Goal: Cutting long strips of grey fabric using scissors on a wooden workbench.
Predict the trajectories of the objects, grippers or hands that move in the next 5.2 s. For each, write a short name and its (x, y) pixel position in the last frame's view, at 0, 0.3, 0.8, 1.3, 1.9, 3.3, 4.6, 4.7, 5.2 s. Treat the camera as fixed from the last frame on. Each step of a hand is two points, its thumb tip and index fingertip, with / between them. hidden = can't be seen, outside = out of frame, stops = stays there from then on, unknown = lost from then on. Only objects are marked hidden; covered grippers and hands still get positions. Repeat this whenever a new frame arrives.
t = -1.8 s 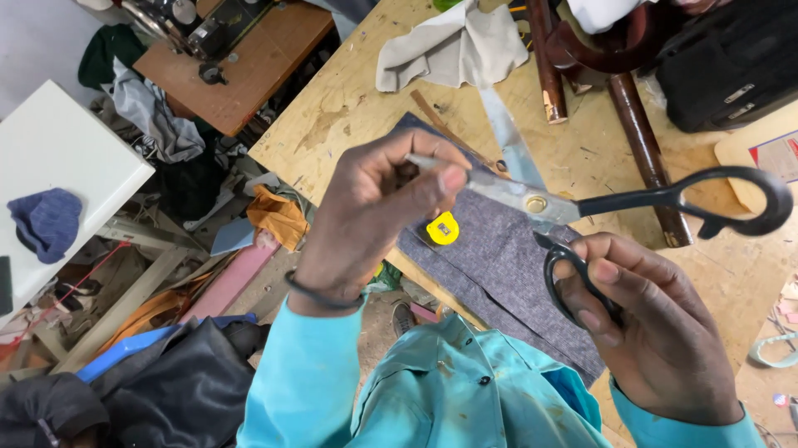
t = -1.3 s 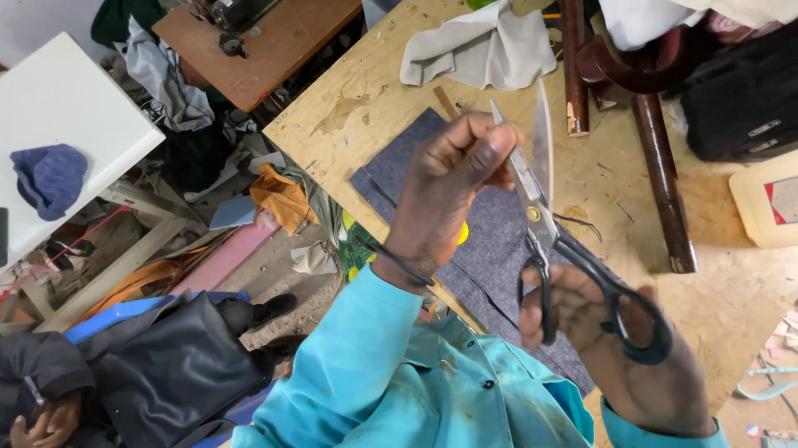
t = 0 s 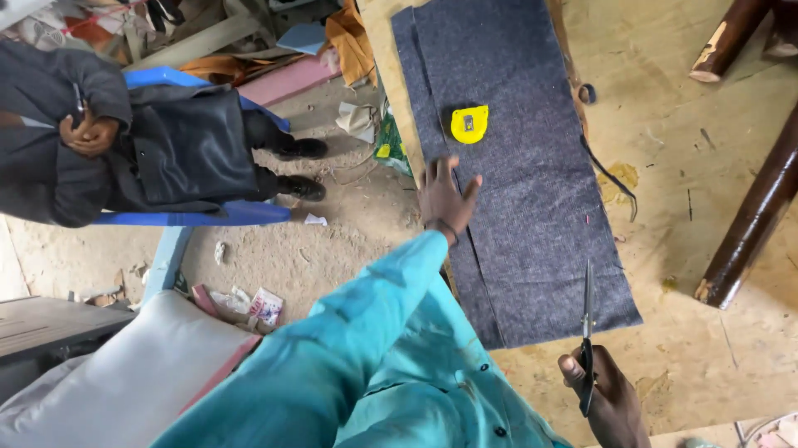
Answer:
black-handled tailor's scissors: (587, 329) (579, 314) (553, 335) (587, 354) (555, 381) (546, 374) stops
yellow tape measure: (469, 123) (481, 121) (528, 108) (604, 173) stops
wide dark grey fabric piece: (524, 168) (524, 168) (524, 168) (524, 168) (524, 168) (537, 212) (539, 222) stops
left hand: (480, 176)/(460, 162) (498, 134)/(481, 97) (549, 120)/(531, 91) (569, 229)/(554, 188) (490, 292)/(485, 276) (527, 331)/(521, 330) (528, 329)/(521, 333) stops
right hand: (567, 356)/(568, 372) (553, 334)/(557, 346) (536, 366)/(550, 380) (575, 364)/(577, 399) (547, 398)/(558, 420) (539, 393)/(547, 407) stops

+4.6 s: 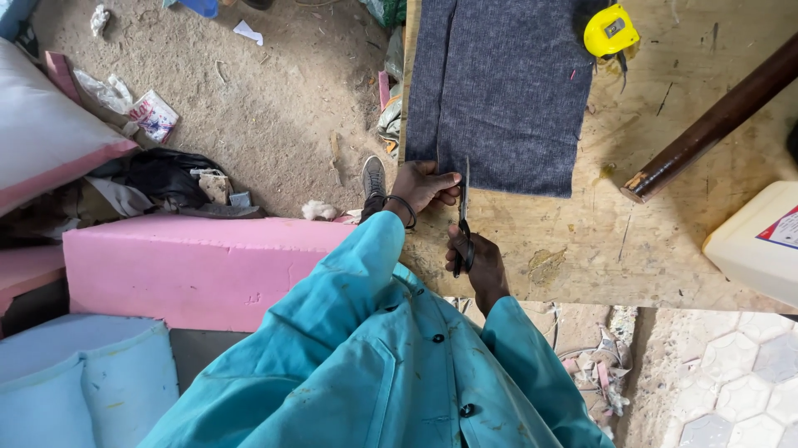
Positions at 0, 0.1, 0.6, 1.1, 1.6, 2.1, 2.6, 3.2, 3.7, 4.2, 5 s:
black-handled tailor's scissors: (463, 209) (462, 210) (462, 210) (462, 210) (463, 208) (463, 207) (466, 206) (466, 205) (470, 194) (472, 181) (477, 154)
wide dark grey fabric piece: (517, 72) (516, 73) (516, 75) (514, 76) (513, 76) (513, 75) (516, 67) (516, 68) (520, 67) (525, 54) (528, 40)
right hand: (449, 225)/(447, 247) (449, 225)/(448, 248) (448, 225)/(448, 248) (447, 225)/(447, 250) (450, 223)/(449, 248) (455, 220)/(451, 246) (456, 219)/(452, 247) (451, 227)/(454, 249) (458, 206)/(459, 232) (460, 190)/(457, 217) (465, 163)/(465, 193)

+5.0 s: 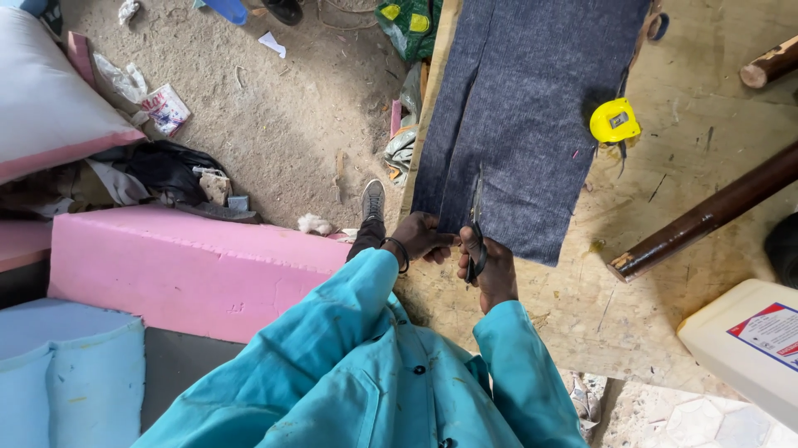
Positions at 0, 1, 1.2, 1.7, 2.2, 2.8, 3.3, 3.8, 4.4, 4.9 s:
black-handled tailor's scissors: (475, 218) (477, 196) (479, 190) (483, 185) (487, 165) (496, 145) (494, 134) (501, 117) (510, 98) (511, 84)
wide dark grey fabric piece: (537, 109) (554, 103) stops
left hand: (458, 242)/(446, 243) (464, 223)/(465, 187) (462, 234)/(467, 194) (467, 235)/(469, 194) (465, 234)/(469, 191) (478, 222)/(480, 172) (477, 221)/(479, 172) (477, 217)/(481, 165) (493, 183)/(487, 123) (494, 181)/(487, 124)
right hand: (463, 226)/(459, 251) (467, 205)/(455, 235) (471, 199)/(460, 229) (469, 196)/(463, 222) (474, 173)/(467, 203) (493, 156)/(471, 187) (486, 141)/(470, 174) (485, 125)/(481, 159) (503, 108)/(482, 145) (501, 95)/(484, 132)

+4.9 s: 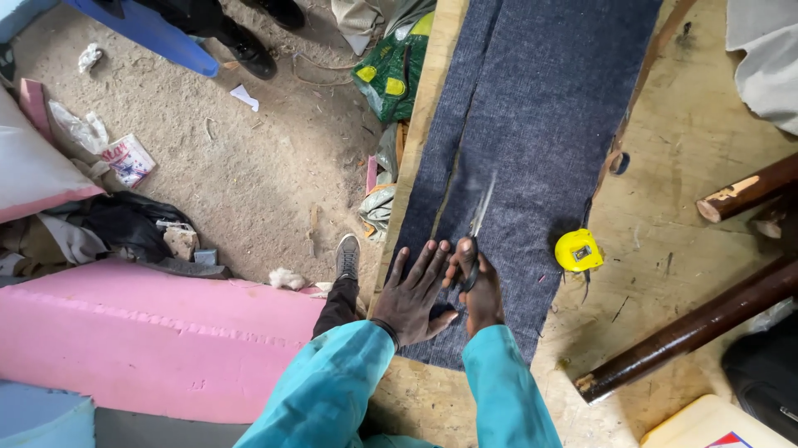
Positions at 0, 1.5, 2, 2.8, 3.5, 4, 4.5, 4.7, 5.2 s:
black-handled tailor's scissors: (476, 224) (486, 191) (492, 181) (504, 157) (507, 161) (511, 159) (507, 156) (510, 152) (510, 131)
left hand: (460, 311)/(453, 256) (475, 273)/(467, 216) (474, 272)/(466, 222) (475, 271)/(465, 222) (490, 140)/(465, 116) (501, 127)/(489, 133) (490, 130)/(486, 119) (489, 128)/(485, 127) (495, 127)/(476, 138)
right hand: (466, 239)/(450, 264) (476, 204)/(463, 234) (487, 193)/(467, 224) (501, 164)/(481, 202) (502, 168)/(479, 203) (511, 167)/(480, 204) (497, 165)/(487, 199) (502, 161)/(484, 195) (503, 141)/(490, 175)

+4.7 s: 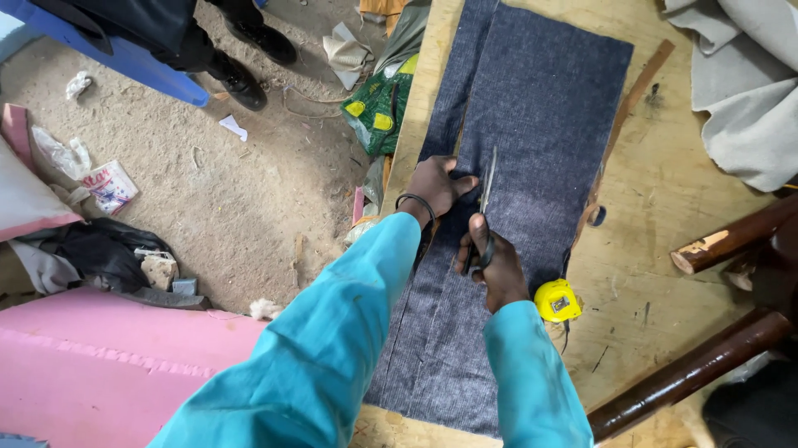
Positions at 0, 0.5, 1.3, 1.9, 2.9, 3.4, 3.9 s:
black-handled tailor's scissors: (484, 203) (484, 182) (505, 141) (499, 139) (514, 102) (520, 89) (516, 84)
wide dark grey fabric piece: (510, 213) (505, 210) (497, 220) (494, 217) stops
right hand: (476, 213)/(460, 244) (477, 193)/(465, 223) (505, 146)/(477, 192) (490, 146)/(479, 182) (511, 105)/(491, 153) (515, 92)/(493, 144) (508, 86)/(500, 129)

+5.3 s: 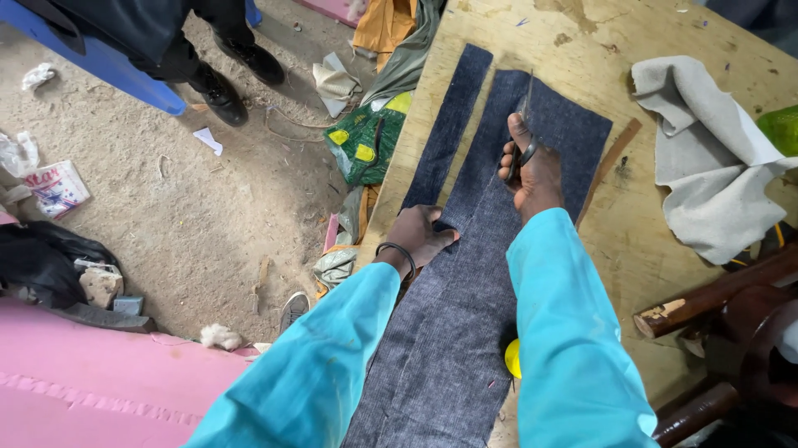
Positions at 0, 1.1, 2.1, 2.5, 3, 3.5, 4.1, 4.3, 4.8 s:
black-handled tailor's scissors: (524, 117) (635, 75) outside outside outside outside outside outside outside
wide dark grey fabric piece: (475, 268) (482, 269) (450, 340) stops
left hand: (451, 230)/(439, 228) (459, 233)/(430, 232) outside outside outside outside outside outside outside
right hand: (514, 111)/(504, 147) (664, 98)/(582, 119) outside outside outside outside outside outside outside

